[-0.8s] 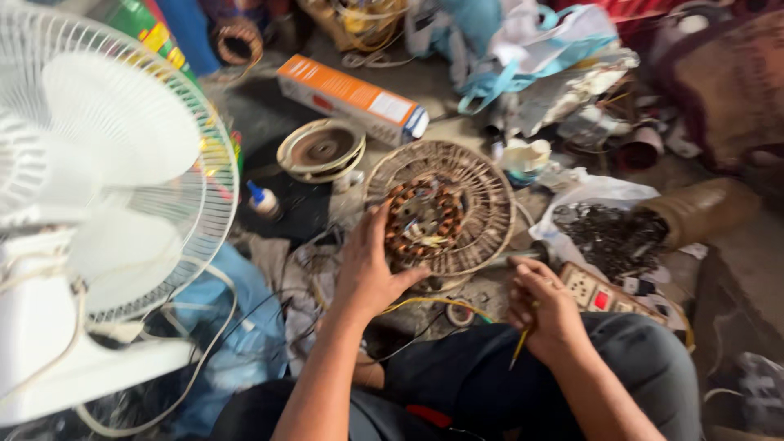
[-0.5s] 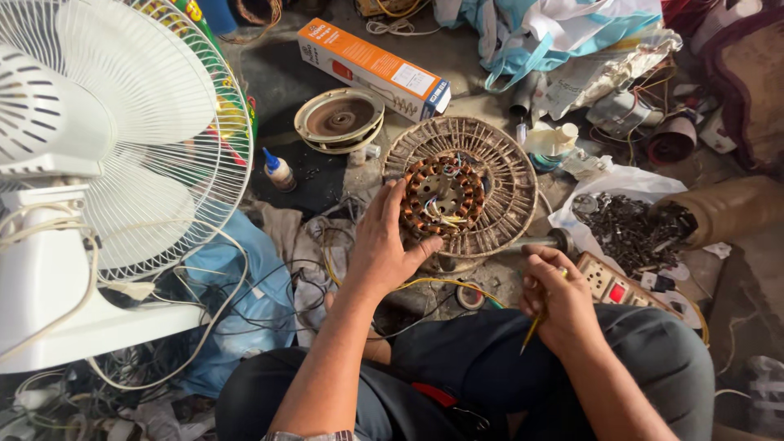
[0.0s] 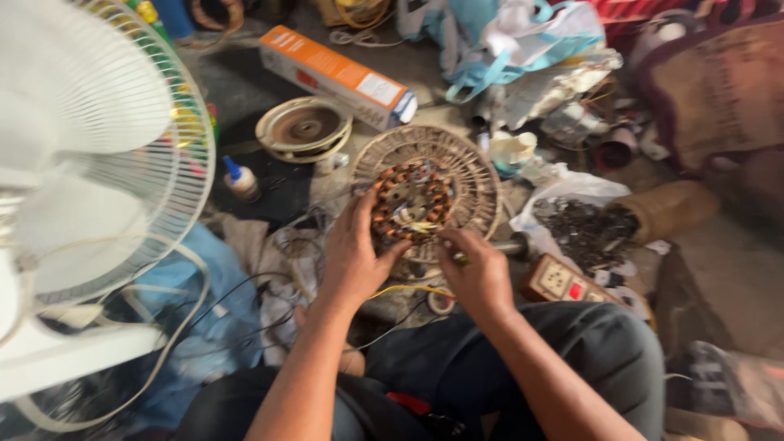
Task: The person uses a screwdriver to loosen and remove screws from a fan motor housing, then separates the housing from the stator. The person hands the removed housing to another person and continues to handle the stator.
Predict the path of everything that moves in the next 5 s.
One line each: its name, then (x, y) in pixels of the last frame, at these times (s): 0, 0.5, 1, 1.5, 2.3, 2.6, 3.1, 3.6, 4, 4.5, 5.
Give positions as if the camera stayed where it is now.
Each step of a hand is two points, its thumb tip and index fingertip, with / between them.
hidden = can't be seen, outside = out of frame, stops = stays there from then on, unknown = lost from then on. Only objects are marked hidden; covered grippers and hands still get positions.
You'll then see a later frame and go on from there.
yellow-handled screwdriver: (459, 257) (459, 271) (459, 284) (452, 275) (524, 264) (564, 248) (680, 296) (674, 270) outside outside (533, 205)
stator with copper windings: (413, 203) (432, 206) (396, 204) (415, 201) (415, 201) (415, 198) (414, 199) (420, 198) (422, 199) (419, 202) (413, 207)
left hand: (407, 245)/(368, 189) (427, 248)/(395, 190) (406, 242)/(366, 181) (418, 250)/(371, 189) (423, 247)/(371, 185) (420, 237)/(373, 182) (420, 236)/(378, 190) (426, 235)/(381, 190) (425, 237)/(380, 191) (417, 238)/(375, 192) (416, 251)/(369, 188)
right hand: (438, 248)/(440, 231) (451, 250)/(460, 243) (451, 243)/(447, 248) (437, 268)/(438, 233) (547, 235)/(515, 228) (600, 228)/(577, 240) (742, 268)/(659, 266) (685, 243)/(698, 214) outside outside (491, 210)/(493, 210)

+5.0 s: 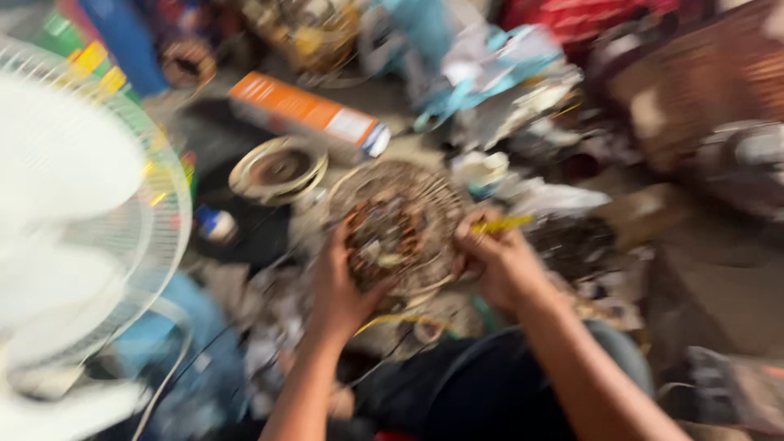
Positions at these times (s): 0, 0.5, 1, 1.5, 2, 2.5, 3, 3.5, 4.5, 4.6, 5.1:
yellow-handled screwdriver: (497, 225) (437, 238) (435, 250) (436, 253) (433, 254) (442, 241) (507, 206) (412, 279) (380, 283) (378, 281) (606, 269)
left hand: (393, 283)/(339, 227) (384, 281)/(326, 219) (383, 283)/(325, 221) (385, 282)/(327, 220) (383, 283)/(327, 221) (384, 281)/(325, 219) (387, 281)/(379, 271) (380, 277)/(378, 265) (361, 282)/(367, 265) (363, 282)/(368, 263) (151, 278)/(131, 269)
right hand: (459, 234)/(461, 234) (405, 252)/(410, 246) (400, 267)/(405, 258) (404, 272)/(409, 262) (401, 271)/(405, 263) (407, 253)/(412, 248) (472, 206)/(471, 203) (408, 283)/(406, 262) (393, 290)/(379, 265) (391, 290)/(380, 266) (594, 245)/(574, 249)

